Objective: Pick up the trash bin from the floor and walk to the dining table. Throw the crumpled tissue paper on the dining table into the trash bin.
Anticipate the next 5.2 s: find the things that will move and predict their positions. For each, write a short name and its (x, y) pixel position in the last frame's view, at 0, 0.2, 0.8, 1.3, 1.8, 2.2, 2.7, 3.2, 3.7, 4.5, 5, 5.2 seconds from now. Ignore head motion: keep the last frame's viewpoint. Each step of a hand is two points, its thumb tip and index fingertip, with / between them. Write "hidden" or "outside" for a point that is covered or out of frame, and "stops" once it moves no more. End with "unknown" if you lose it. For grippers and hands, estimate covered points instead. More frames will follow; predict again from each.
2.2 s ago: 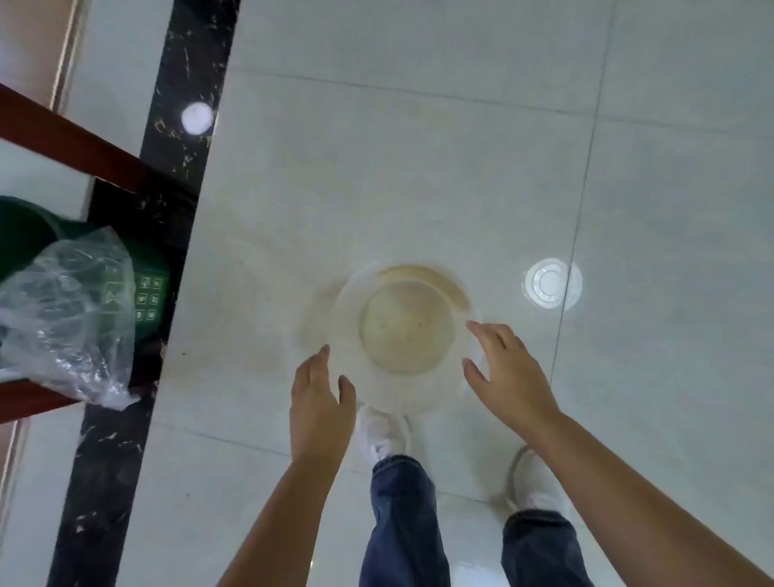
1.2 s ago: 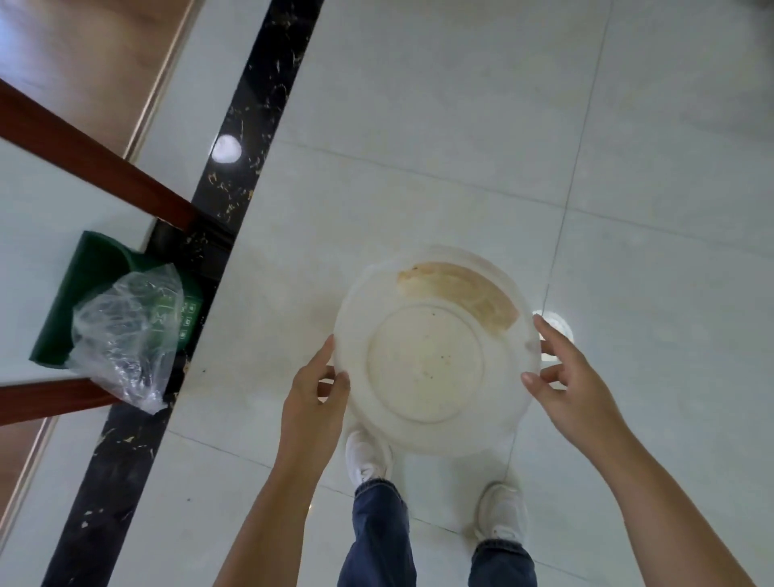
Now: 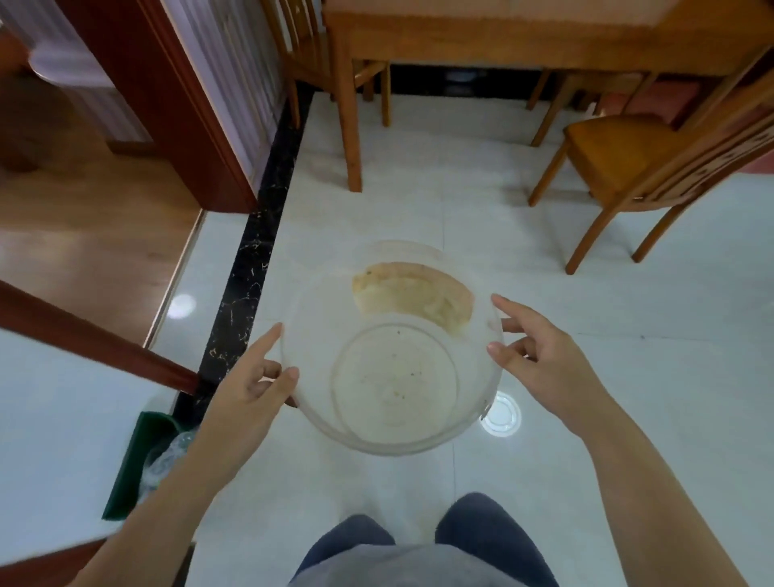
translucent plastic trash bin: (392, 351) (411, 286) (558, 71) outside outside outside outside outside outside outside outside outside
left hand: (297, 366)/(286, 322) (317, 285)/(309, 239) (487, 71)/(487, 23) outside outside outside outside outside outside outside outside outside
right hand: (485, 342)/(487, 293) (504, 280)/(512, 237) (639, 66)/(640, 35) outside outside outside outside outside outside outside outside outside

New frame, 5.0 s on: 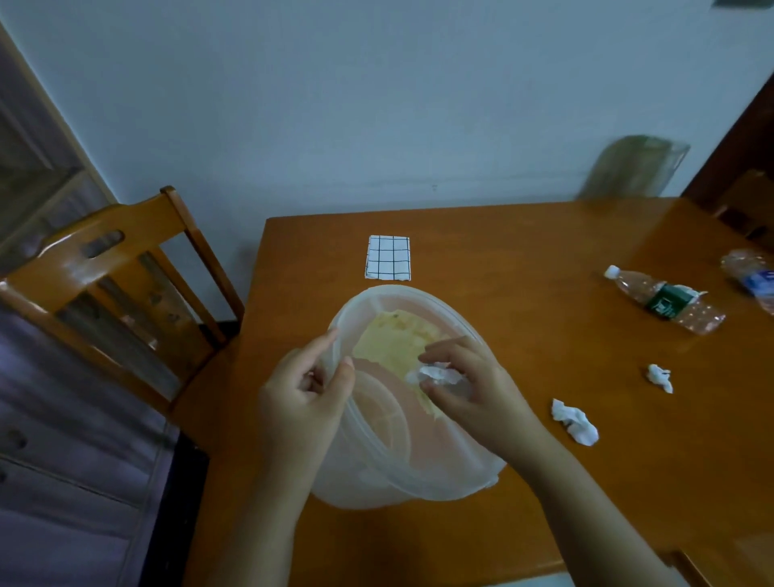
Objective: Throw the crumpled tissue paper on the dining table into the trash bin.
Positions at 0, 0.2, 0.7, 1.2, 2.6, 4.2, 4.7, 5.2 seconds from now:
translucent plastic trash bin: (405, 397) (454, 398) (600, 378) (572, 385) (646, 368) (684, 327) (691, 327) (698, 326)
crumpled white tissue: (438, 374) (481, 381) (609, 396) (586, 404) (649, 386) (686, 332) (697, 332) (707, 331)
crumpled white tissue: (576, 422) (576, 422) (576, 422) (576, 422) (711, 365) (696, 353) (711, 356) (725, 358)
left hand: (348, 362)/(339, 326) (407, 359)/(396, 319) (545, 346)/(527, 310) (528, 358)/(510, 321) (590, 328)/(583, 289) (643, 296)/(631, 264) unknown
right hand: (419, 381)/(416, 359) (464, 398)/(456, 357) (645, 371)/(632, 342) (595, 418)/(582, 395) (706, 367)/(718, 352) (712, 355)/(708, 341) (661, 371)/(651, 351) (662, 376)/(653, 366)

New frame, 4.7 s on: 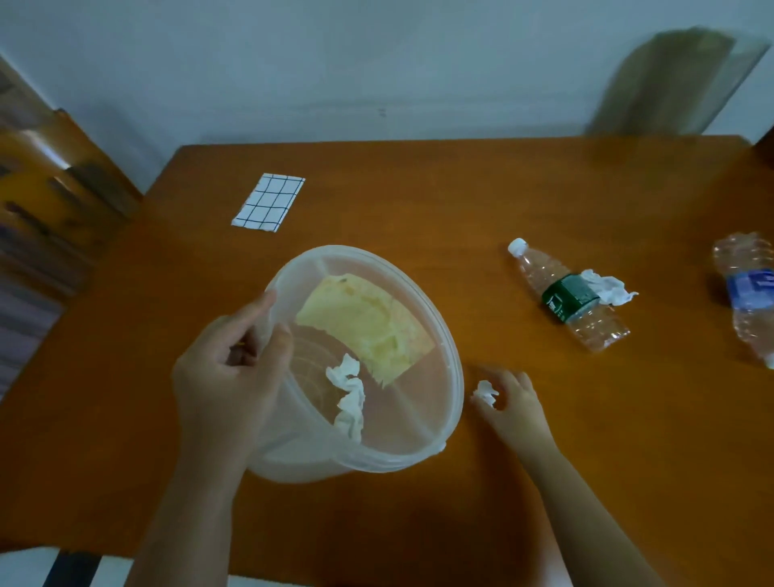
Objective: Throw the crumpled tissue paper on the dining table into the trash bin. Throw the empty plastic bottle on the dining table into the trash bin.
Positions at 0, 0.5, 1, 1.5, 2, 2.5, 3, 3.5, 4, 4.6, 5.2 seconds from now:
translucent plastic trash bin: (324, 369) (343, 369) (358, 374) (391, 402) (458, 375) (513, 335) (505, 281) (494, 272) (510, 298) (533, 330) (546, 347)
crumpled white tissue: (310, 380) (331, 382) (338, 379) (374, 407) (435, 381) (498, 347) (491, 291) (482, 280) (497, 304) (521, 335) (526, 353)
crumpled white tissue: (311, 418) (334, 426) (335, 420) (356, 450) (438, 419) (505, 375) (493, 323) (484, 313) (503, 337) (530, 369) (537, 393)
small crumpled white tissue: (486, 393) (484, 402) (532, 369) (471, 396) (455, 398) (517, 358) (507, 300) (496, 291) (515, 318) (538, 350) (546, 370)
green-label plastic bottle: (570, 298) (570, 298) (570, 298) (570, 298) (570, 298) (570, 298) (569, 297) (566, 299) (581, 287) (621, 283) (585, 375)
right hand: (472, 393)/(484, 364) (475, 398)/(481, 382) (515, 369)/(528, 347) (453, 400)/(469, 363) (550, 378)/(566, 340) (625, 337)/(636, 304) (586, 329)/(609, 302) (574, 332)/(602, 306) (600, 325)/(631, 297) (683, 342)/(724, 299) (657, 356)/(673, 314)

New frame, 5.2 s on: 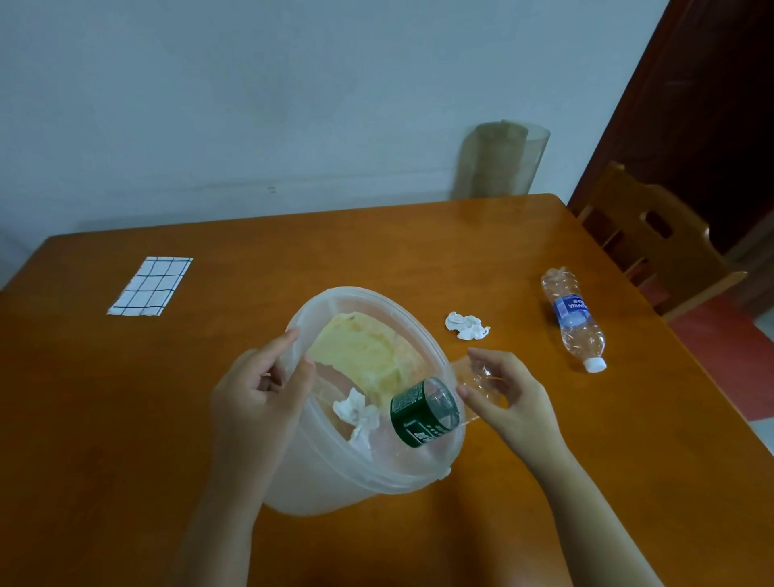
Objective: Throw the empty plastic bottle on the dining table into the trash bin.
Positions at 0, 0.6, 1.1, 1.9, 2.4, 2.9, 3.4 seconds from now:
translucent plastic trash bin: (365, 398) (384, 381) (371, 331) (378, 281) (362, 314) (403, 360) (438, 375)
crumpled white tissue: (350, 407) (366, 388) (361, 339) (376, 287) (355, 321) (393, 368) (427, 380)
crumpled white tissue: (360, 441) (376, 420) (371, 364) (383, 311) (365, 345) (402, 393) (434, 407)
small crumpled white tissue: (369, 418) (384, 397) (377, 347) (389, 292) (370, 326) (410, 375) (443, 389)
green-label plastic bottle: (424, 411) (428, 395) (409, 338) (410, 290) (394, 313) (434, 347) (461, 353)
crumpled white tissue: (467, 326) (467, 326) (467, 326) (464, 326) (476, 363) (521, 361) (516, 359)
left hand: (308, 360)/(299, 323) (329, 344)/(319, 311) (321, 302)/(307, 269) (328, 260)/(316, 234) (306, 290)/(297, 259) (347, 326)/(336, 294) (382, 338)/(376, 309)
right hand: (458, 387)/(466, 351) (459, 371)/(468, 334) (482, 338)/(486, 321) (459, 337)/(464, 320) (476, 377)/(478, 366) (520, 381)/(524, 370) (522, 385)/(522, 369)

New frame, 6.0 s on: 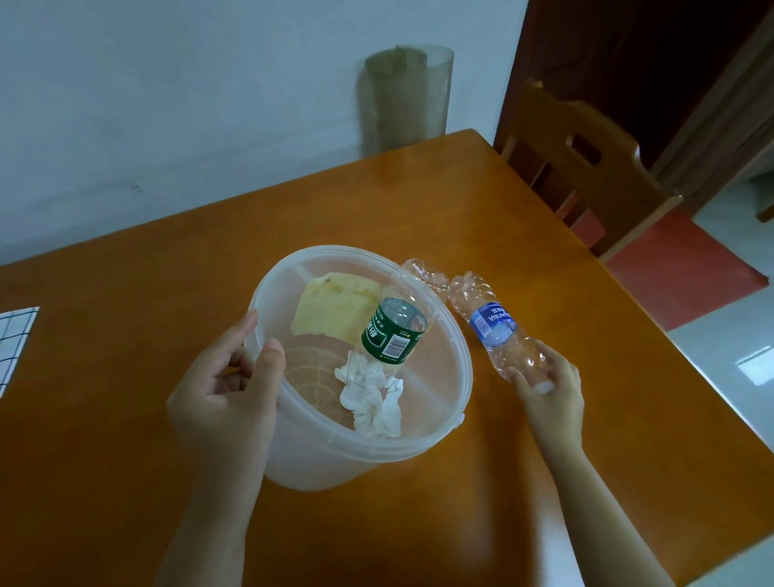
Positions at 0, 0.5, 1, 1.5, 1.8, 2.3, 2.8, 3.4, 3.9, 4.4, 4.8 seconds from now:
translucent plastic trash bin: (359, 363) (313, 429) (245, 464) (227, 472) (245, 460) (243, 460) (236, 454) (228, 467) (197, 488) outside outside
green-label plastic bottle: (394, 330) (355, 380) (282, 402) (252, 402) (250, 399) (234, 397) (277, 395) (267, 414) (247, 435) (273, 564) outside
crumpled white tissue: (385, 409) (350, 472) (290, 490) (275, 500) (292, 486) (288, 488) hidden hidden hidden hidden hidden
blue-label plastic bottle: (496, 328) (476, 357) (440, 328) (351, 323) (318, 332) (271, 333) (301, 465) (285, 478) (243, 524) outside outside
left hand: (272, 344)/(249, 305) (209, 403)/(176, 361) (118, 444)/(75, 400) (99, 454)/(59, 415) (121, 445)/(78, 405) (129, 445)/(76, 414) (113, 443)/(67, 406) (126, 449)/(78, 419) (80, 475)/(26, 457) outside outside
right hand: (511, 371)/(535, 341) (513, 378)/(541, 351) (514, 354)/(549, 327) (456, 366)/(481, 316) (444, 372)/(457, 324) (388, 367)/(403, 310) (354, 390)/(367, 334) (359, 402)/(355, 381) (385, 399)/(380, 378) (373, 518)/(360, 496) outside

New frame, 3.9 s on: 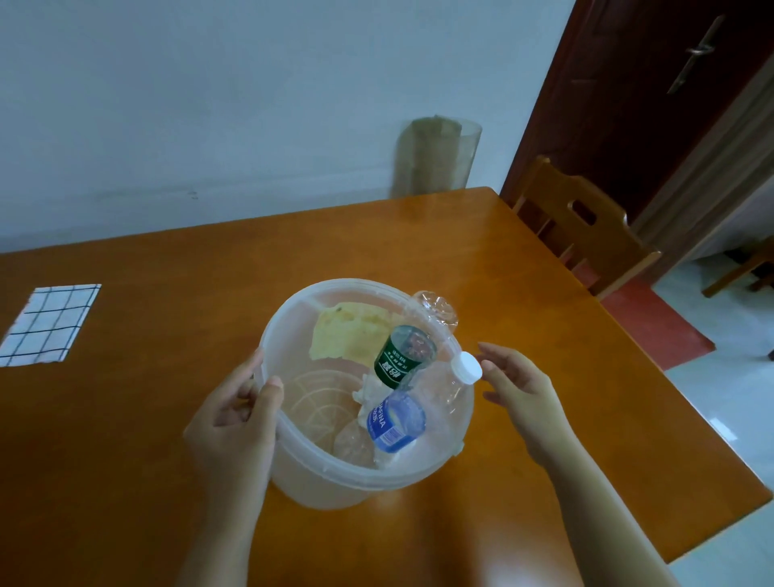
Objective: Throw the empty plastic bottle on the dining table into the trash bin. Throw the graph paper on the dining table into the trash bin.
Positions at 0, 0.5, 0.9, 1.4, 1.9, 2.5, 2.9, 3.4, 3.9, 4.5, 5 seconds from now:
translucent plastic trash bin: (364, 392) (384, 485) outside outside hidden hidden hidden hidden hidden outside outside
green-label plastic bottle: (404, 356) (440, 434) (444, 572) outside hidden hidden hidden hidden hidden outside outside
blue-label plastic bottle: (400, 419) (436, 520) outside outside hidden hidden hidden hidden hidden outside outside
left hand: (272, 377)/(259, 348) (245, 480)/(231, 439) outside unknown
right hand: (478, 356)/(474, 340) (495, 419)/(488, 401) (498, 536)/(491, 523) outside unknown

